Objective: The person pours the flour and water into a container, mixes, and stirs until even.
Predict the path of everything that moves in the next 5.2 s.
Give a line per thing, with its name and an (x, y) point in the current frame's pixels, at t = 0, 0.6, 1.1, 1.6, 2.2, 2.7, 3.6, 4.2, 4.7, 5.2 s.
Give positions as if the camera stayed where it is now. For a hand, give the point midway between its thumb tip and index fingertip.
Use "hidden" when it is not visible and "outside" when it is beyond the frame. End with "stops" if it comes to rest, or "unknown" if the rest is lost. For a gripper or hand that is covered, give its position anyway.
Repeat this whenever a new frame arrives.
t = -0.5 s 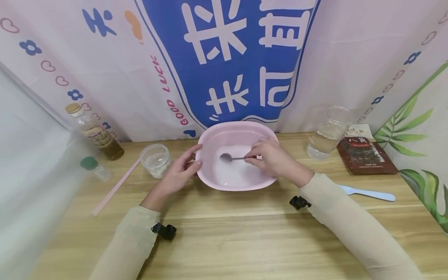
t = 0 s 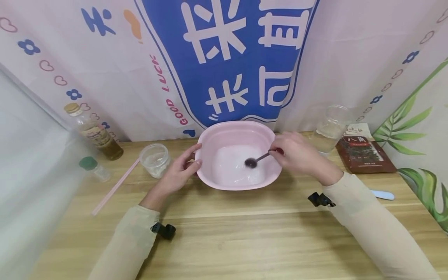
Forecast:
dark brown long-handled spoon: (262, 157) (240, 171) (263, 150) (239, 168) (256, 148) (253, 167) (253, 171) (243, 153) (235, 167) (249, 147)
right hand: (262, 153) (245, 166) (262, 150) (241, 165) (250, 151) (254, 162) (257, 167) (241, 154) (234, 162) (245, 147)

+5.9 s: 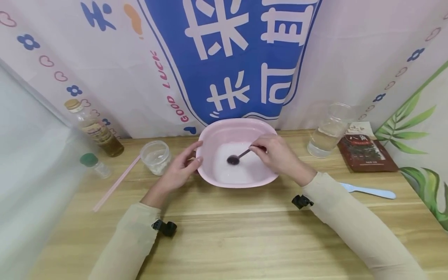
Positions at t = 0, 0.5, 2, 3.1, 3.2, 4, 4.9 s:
dark brown long-handled spoon: (244, 153) (254, 162) (246, 163) (242, 149) (250, 142) (257, 143) (263, 152)
right hand: (245, 149) (254, 152) (248, 155) (242, 145) (249, 140) (257, 141) (262, 146)

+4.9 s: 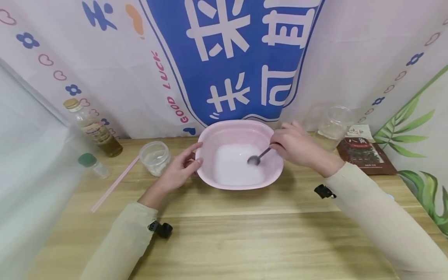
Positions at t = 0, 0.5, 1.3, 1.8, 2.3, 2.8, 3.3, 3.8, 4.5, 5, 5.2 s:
dark brown long-handled spoon: (263, 153) (255, 144) (261, 145) (238, 157) (257, 143) (242, 167) (251, 150) (264, 156) (255, 169) (243, 150) (235, 166)
right hand: (262, 148) (255, 143) (260, 143) (243, 153) (253, 143) (245, 163) (249, 153) (265, 152) (258, 163) (241, 153) (238, 163)

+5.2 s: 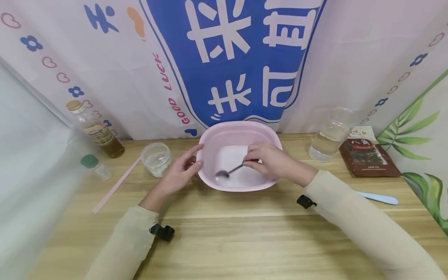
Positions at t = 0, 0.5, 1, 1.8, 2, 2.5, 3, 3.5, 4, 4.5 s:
dark brown long-handled spoon: (236, 168) (268, 160) (243, 149) (250, 146) (266, 149) (246, 154) (252, 146) (253, 162) (240, 157) (268, 154)
right hand: (239, 165) (264, 153) (244, 147) (250, 144) (267, 145) (249, 152) (246, 149) (256, 157) (241, 160) (269, 154)

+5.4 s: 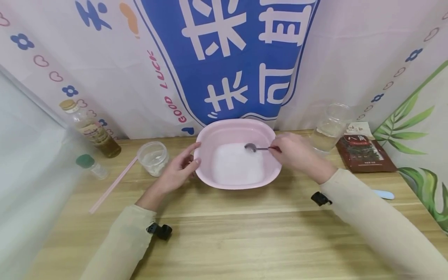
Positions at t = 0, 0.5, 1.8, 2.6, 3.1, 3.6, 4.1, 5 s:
dark brown long-handled spoon: (262, 149) (252, 168) (246, 156) (263, 149) (258, 145) (241, 163) (263, 145) (261, 145)
right hand: (263, 152) (256, 162) (249, 151) (264, 143) (260, 141) (245, 156) (262, 142) (259, 144)

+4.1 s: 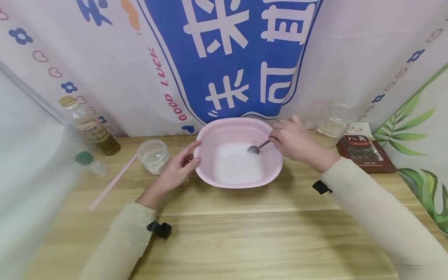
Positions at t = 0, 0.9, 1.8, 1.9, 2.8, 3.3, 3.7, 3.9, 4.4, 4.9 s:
dark brown long-handled spoon: (263, 145) (261, 145) (254, 150) (247, 157) (257, 164) (254, 157) (263, 154) (256, 159) (263, 152) (276, 148)
right hand: (263, 142) (260, 144) (255, 153) (250, 158) (261, 162) (257, 159) (263, 156) (258, 159) (268, 154) (285, 153)

